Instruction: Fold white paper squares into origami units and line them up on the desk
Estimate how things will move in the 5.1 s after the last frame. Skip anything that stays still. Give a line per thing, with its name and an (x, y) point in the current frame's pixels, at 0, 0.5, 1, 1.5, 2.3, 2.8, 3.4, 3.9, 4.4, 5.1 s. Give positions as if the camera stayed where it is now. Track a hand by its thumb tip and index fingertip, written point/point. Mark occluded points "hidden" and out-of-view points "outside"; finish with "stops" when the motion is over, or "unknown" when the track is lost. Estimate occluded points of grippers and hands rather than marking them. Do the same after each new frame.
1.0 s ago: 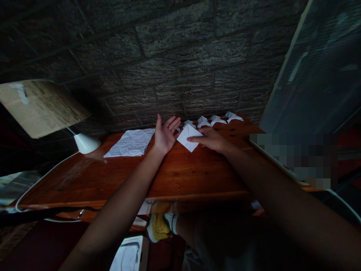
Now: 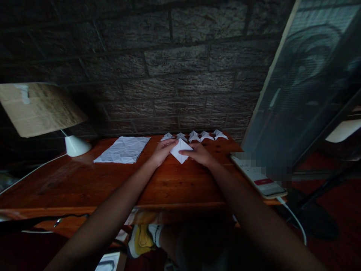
left hand: (179, 142)/(180, 142) (157, 127)/(170, 131) (169, 139)/(166, 132) (170, 141)/(166, 126) (169, 145)/(168, 126) (169, 145)/(168, 126) (158, 129)/(168, 129) (179, 141)/(181, 140) (180, 143)/(179, 142) (180, 141)/(179, 144)

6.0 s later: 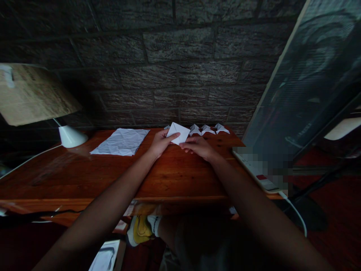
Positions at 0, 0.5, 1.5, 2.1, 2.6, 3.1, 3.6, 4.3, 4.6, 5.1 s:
white folded origami paper: (178, 134) (180, 134) (176, 137) (178, 135) (183, 141) (184, 139) (182, 137) (180, 134) (178, 134) (179, 137)
left hand: (180, 134)/(179, 133) (182, 138)/(181, 135) (173, 126)/(174, 130) (179, 135)/(178, 131) (182, 141)/(183, 140) (183, 137)/(183, 133) (181, 137)/(180, 132) (178, 132)/(176, 129) (173, 130)/(171, 127) (179, 134)/(179, 131)
right hand: (180, 145)/(181, 147) (180, 144)/(181, 147) (178, 147)/(181, 150) (180, 142)/(183, 144) (187, 133)/(187, 132) (189, 132)/(190, 130) (187, 134)/(189, 129) (188, 133)/(189, 133) (184, 140)/(185, 138) (181, 142)/(181, 142)

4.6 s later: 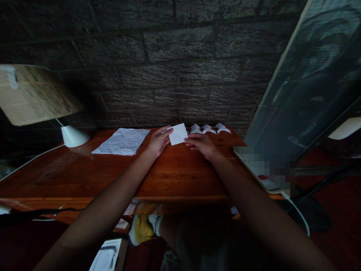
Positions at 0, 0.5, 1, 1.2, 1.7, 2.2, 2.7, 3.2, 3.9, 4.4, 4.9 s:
left hand: (173, 129)/(171, 127) (180, 134)/(179, 130) (173, 126)/(177, 130) (173, 126)/(177, 129) (175, 126)/(178, 127) (173, 124)/(179, 128) (179, 133)/(180, 130) (182, 135)/(182, 132) (182, 135)/(181, 135) (180, 134)/(179, 132) (179, 137)/(179, 129)
right hand: (184, 139)/(185, 137) (181, 141)/(181, 142) (181, 141)/(182, 143) (181, 140)/(181, 142) (181, 139)/(182, 141) (182, 139)/(183, 141) (182, 135)/(183, 138) (182, 136)/(186, 131) (183, 141)/(182, 139) (189, 136)/(187, 134) (186, 137)/(189, 126)

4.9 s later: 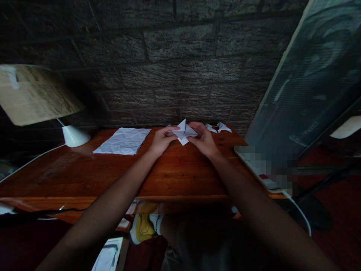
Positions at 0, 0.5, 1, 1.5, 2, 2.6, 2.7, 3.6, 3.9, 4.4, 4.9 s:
left hand: (180, 136)/(179, 129) (180, 136)/(180, 129) (181, 136)/(181, 125) (181, 133)/(180, 127) (184, 137)/(184, 135) (180, 131)/(179, 130) (179, 131)/(178, 129) (180, 132)/(178, 127) (181, 133)/(180, 128) stops
right hand: (187, 137)/(190, 125) (185, 139)/(188, 125) (186, 140)/(187, 127) (184, 141)/(187, 129) (183, 144)/(185, 131) (187, 136)/(187, 126) (186, 137)/(187, 127) (183, 134)/(182, 134) (186, 131)/(186, 136) (182, 137)/(183, 135) (185, 132)/(185, 134)

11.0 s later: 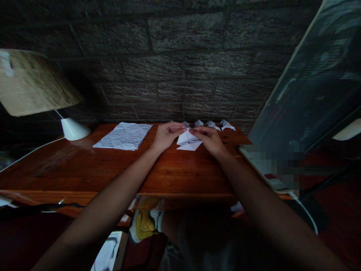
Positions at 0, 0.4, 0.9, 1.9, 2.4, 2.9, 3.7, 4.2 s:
right hand: (190, 130)/(189, 133) (191, 130)/(191, 133) (189, 134)/(189, 131) (188, 137)/(188, 131) (189, 140)/(188, 132) (190, 139)/(189, 131) (191, 132)/(191, 133) (190, 138)/(190, 136)

